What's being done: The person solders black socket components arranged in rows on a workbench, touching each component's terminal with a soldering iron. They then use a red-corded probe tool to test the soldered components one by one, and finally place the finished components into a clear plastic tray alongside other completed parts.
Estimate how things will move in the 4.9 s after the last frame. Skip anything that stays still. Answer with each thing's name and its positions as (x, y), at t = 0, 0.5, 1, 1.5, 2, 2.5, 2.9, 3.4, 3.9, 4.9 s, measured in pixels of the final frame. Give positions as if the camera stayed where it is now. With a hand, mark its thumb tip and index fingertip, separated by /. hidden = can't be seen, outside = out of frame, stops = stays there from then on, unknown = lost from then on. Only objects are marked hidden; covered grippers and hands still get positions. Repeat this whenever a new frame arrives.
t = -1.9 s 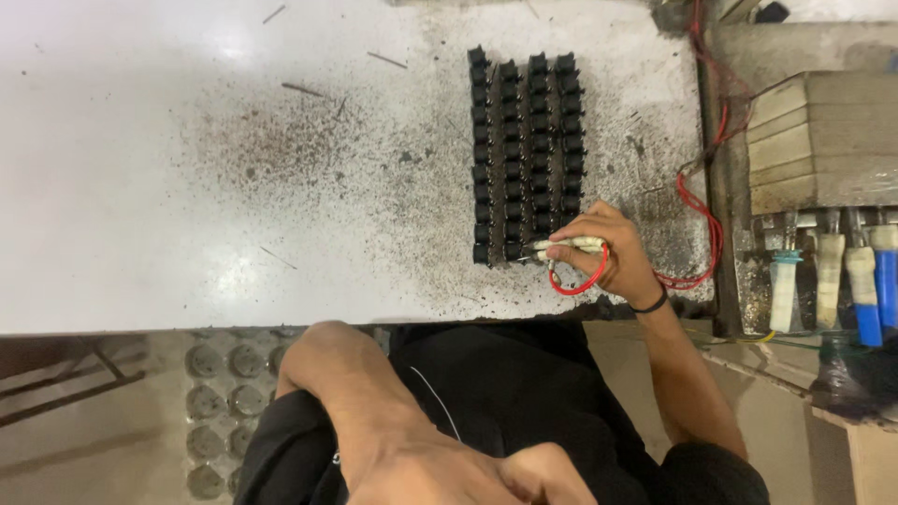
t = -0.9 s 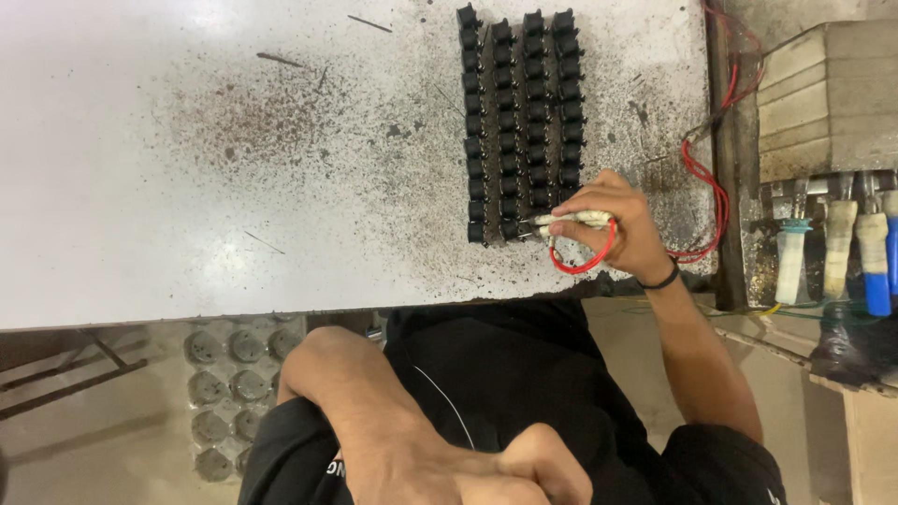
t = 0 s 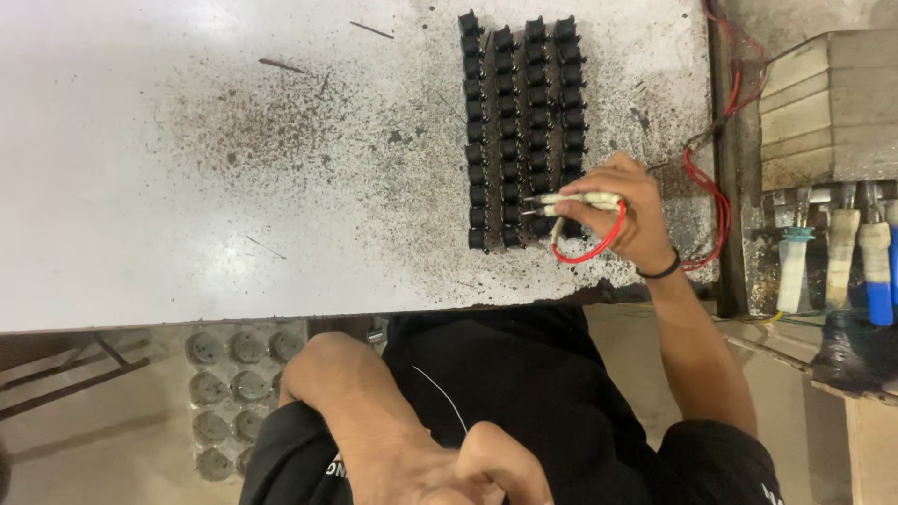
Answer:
red-corded test probe: (578, 202) (572, 184) (570, 185) (566, 159) (577, 156) (561, 136) (568, 111) (568, 103) (559, 88) (557, 66)
thin silver wire: (448, 396) (439, 391) (431, 389) hidden hidden hidden hidden hidden hidden hidden
left hand: outside/(455, 497) (458, 501)/(458, 500) (439, 502)/(442, 504) (360, 275)/(364, 277) (377, 269)/(374, 270) (378, 259)/(374, 261) stops
right hand: (556, 213)/(563, 193) (551, 194)/(558, 174) (548, 196)/(554, 177) (548, 169)/(556, 151) (558, 166)/(564, 148) (545, 145)/(551, 128) (553, 124)/(562, 104) (551, 116)/(559, 96) (541, 98)/(547, 80) (540, 76)/(547, 55)

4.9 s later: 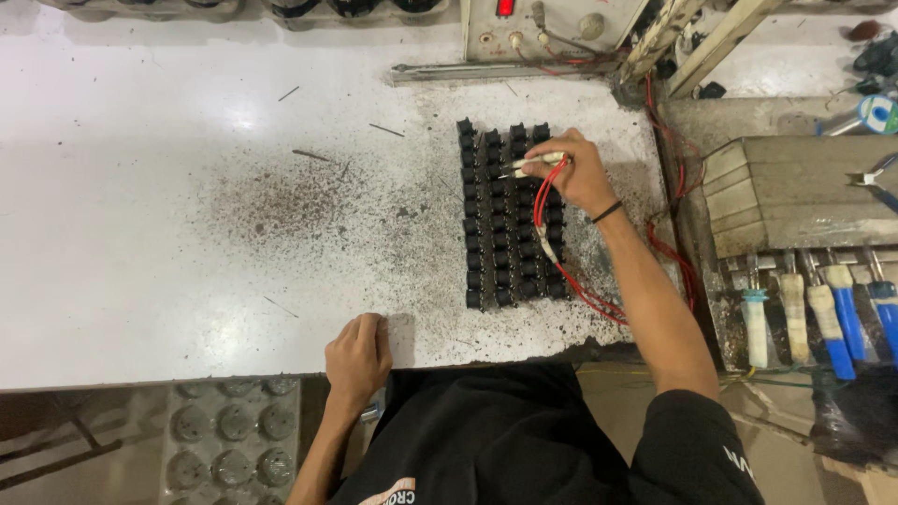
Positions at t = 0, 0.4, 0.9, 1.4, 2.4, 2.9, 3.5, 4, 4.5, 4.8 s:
red-corded test probe: (539, 163) (538, 141) (543, 132) (536, 123) (503, 110) (511, 125) (515, 141) (508, 145) (515, 160) (510, 162)
right hand: (525, 170)/(530, 154) (521, 148)/(526, 135) (523, 141)/(530, 127) (513, 129)/(519, 117) (482, 115)/(489, 103) (492, 129)/(498, 117) (502, 147)/(507, 133) (490, 151)/(496, 137) (500, 170)/(506, 155) (496, 171)/(501, 155)

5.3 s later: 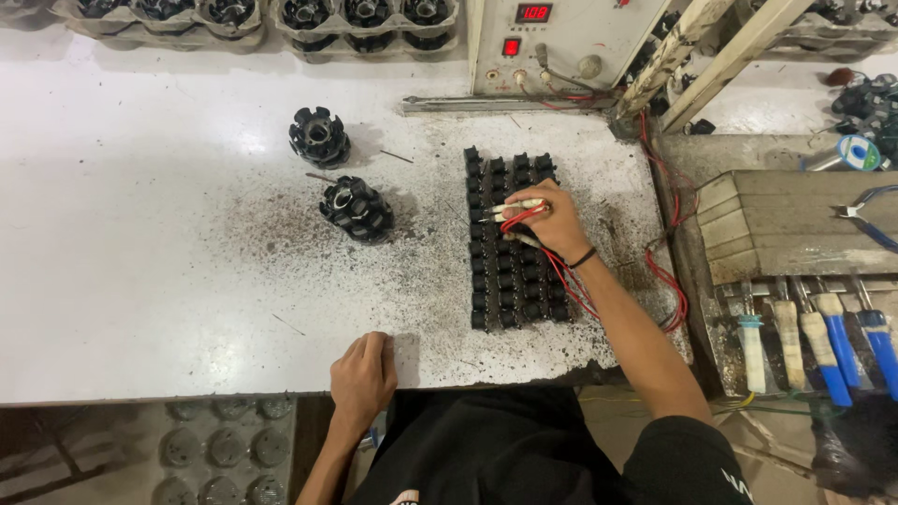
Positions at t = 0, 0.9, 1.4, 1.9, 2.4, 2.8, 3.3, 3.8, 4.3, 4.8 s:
red-corded test probe: (518, 208) (517, 224) (525, 225) (520, 231) (528, 241) (521, 244) (526, 250) (524, 263) (526, 267) (524, 283)
right hand: (506, 218)/(510, 203) (504, 231)/(507, 218) (509, 235)/(514, 220) (506, 238)/(511, 226) (513, 249)/(518, 235) (506, 253)/(511, 239) (510, 260)/(515, 244) (508, 272)/(513, 256) (512, 278)/(516, 261) (511, 294)/(514, 277)

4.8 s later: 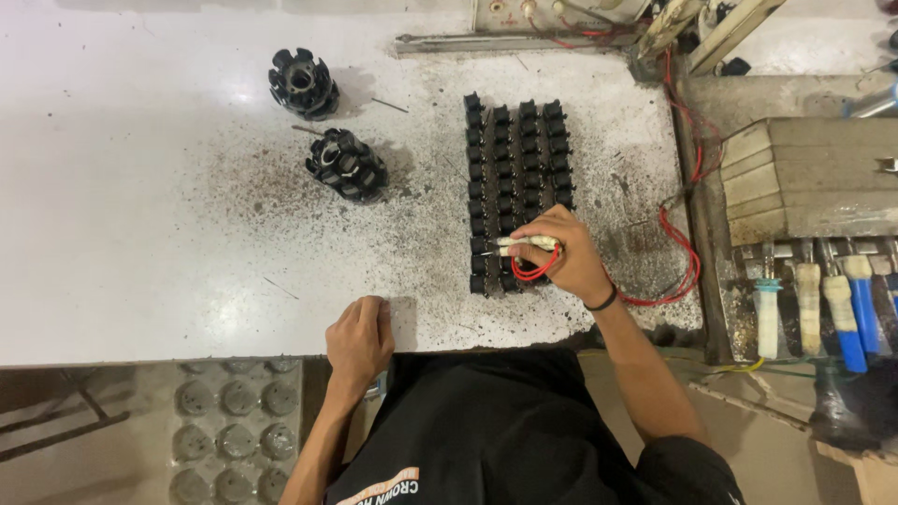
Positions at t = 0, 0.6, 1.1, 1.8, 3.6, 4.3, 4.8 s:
red-corded test probe: (526, 244) (532, 253) (528, 264) (533, 285) outside hidden hidden
left hand: (384, 304)/(380, 308) (384, 306)/(379, 310) (384, 304)/(380, 309) (384, 305)/(380, 309) (376, 290)/(384, 283) (313, 345)/(309, 325) (298, 332)/(263, 345)
right hand: (511, 255)/(515, 237) (516, 264)/(521, 245) (510, 276)/(516, 259) (515, 297)/(520, 277) (748, 103)/(739, 91) (330, 341)/(326, 333) (382, 227)/(377, 223)

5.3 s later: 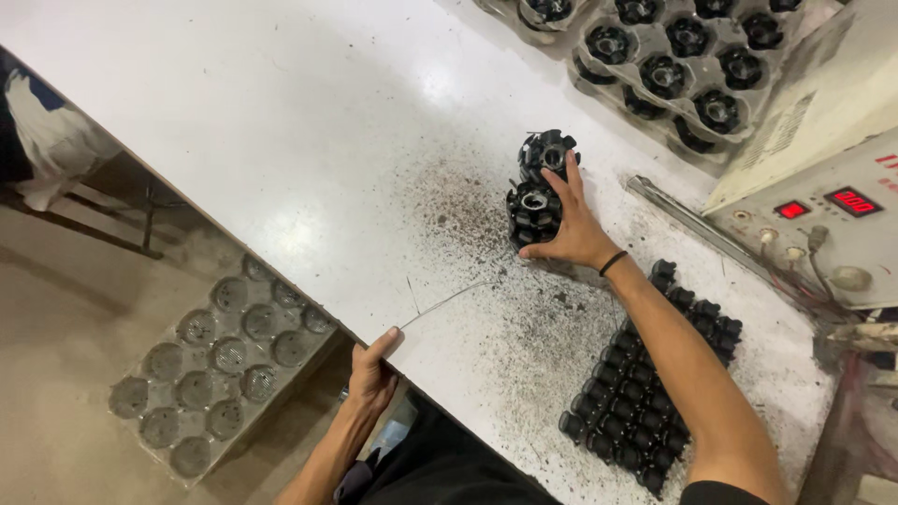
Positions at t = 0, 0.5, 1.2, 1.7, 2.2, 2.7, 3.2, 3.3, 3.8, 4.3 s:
thin silver wire: (442, 303) (441, 301) (390, 334) (390, 334) (390, 334) hidden hidden hidden hidden hidden
stack of black stator cores: (549, 157) (427, 88) (399, 62) stops
stack of black stator cores: (535, 215) (419, 145) (393, 120) stops
clear plastic tray: (224, 362) (224, 362) (229, 344) (237, 320) (60, 325) (378, 347) (405, 246) (414, 244) (421, 245) (428, 248)
bunch of black socket components: (659, 276) (659, 276) (659, 276) (659, 276) (659, 276) (659, 276) (643, 300) (648, 293) (653, 271) (653, 220)
left hand: (393, 330)/(394, 316) (395, 326)/(392, 308) (335, 281)/(348, 282) (328, 290)/(332, 297) (45, 381)/(68, 387) (509, 440)/(521, 407) (614, 278)/(602, 251) (618, 279)/(618, 236) (568, 236)/(570, 194) (574, 233)/(571, 187)
right hand: (522, 257)/(545, 168) (402, 181)/(432, 92) (392, 324)/(376, 274) (390, 321)/(376, 274) (390, 311)/(379, 267) (605, 274)/(589, 269) (650, 306)/(625, 291) (656, 310)/(626, 293) (638, 281)/(624, 259) (659, 229)/(652, 209)

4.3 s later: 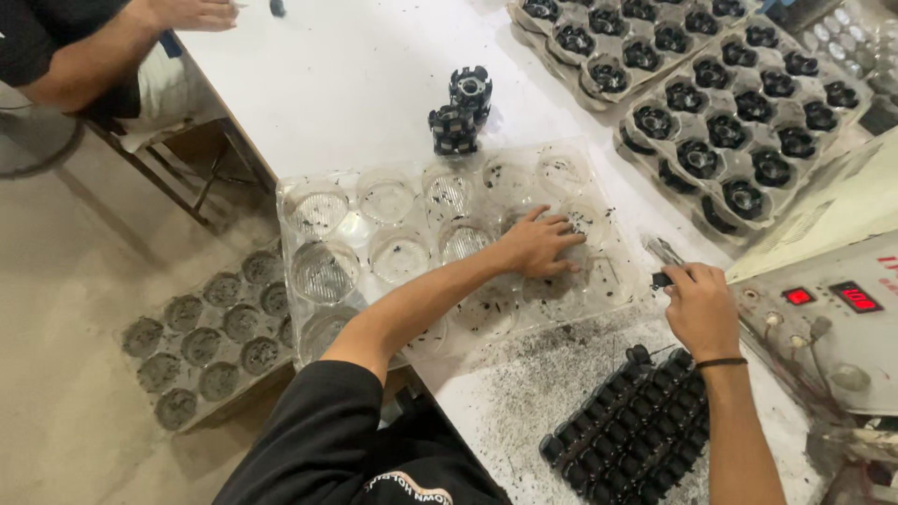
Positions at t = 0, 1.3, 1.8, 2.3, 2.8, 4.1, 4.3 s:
bunch of black socket components: (665, 279) (624, 264) stops
bunch of black socket components: hidden (584, 297) (569, 284) stops
bunch of black socket components: hidden (595, 408) (591, 415) (586, 403) (518, 313) stops
left hand: (590, 270)/(596, 232) (607, 262)/(608, 224) (605, 261)/(606, 224) (604, 261)/(607, 223) (609, 261)/(614, 222) (610, 264)/(607, 180) (604, 261)/(609, 201)
right hand: (669, 289)/(666, 269) (592, 314)/(579, 292) (584, 444)/(566, 419) (588, 424)/(577, 397) (519, 334)/(509, 307) (589, 216)/(578, 178) (651, 315)/(614, 300)

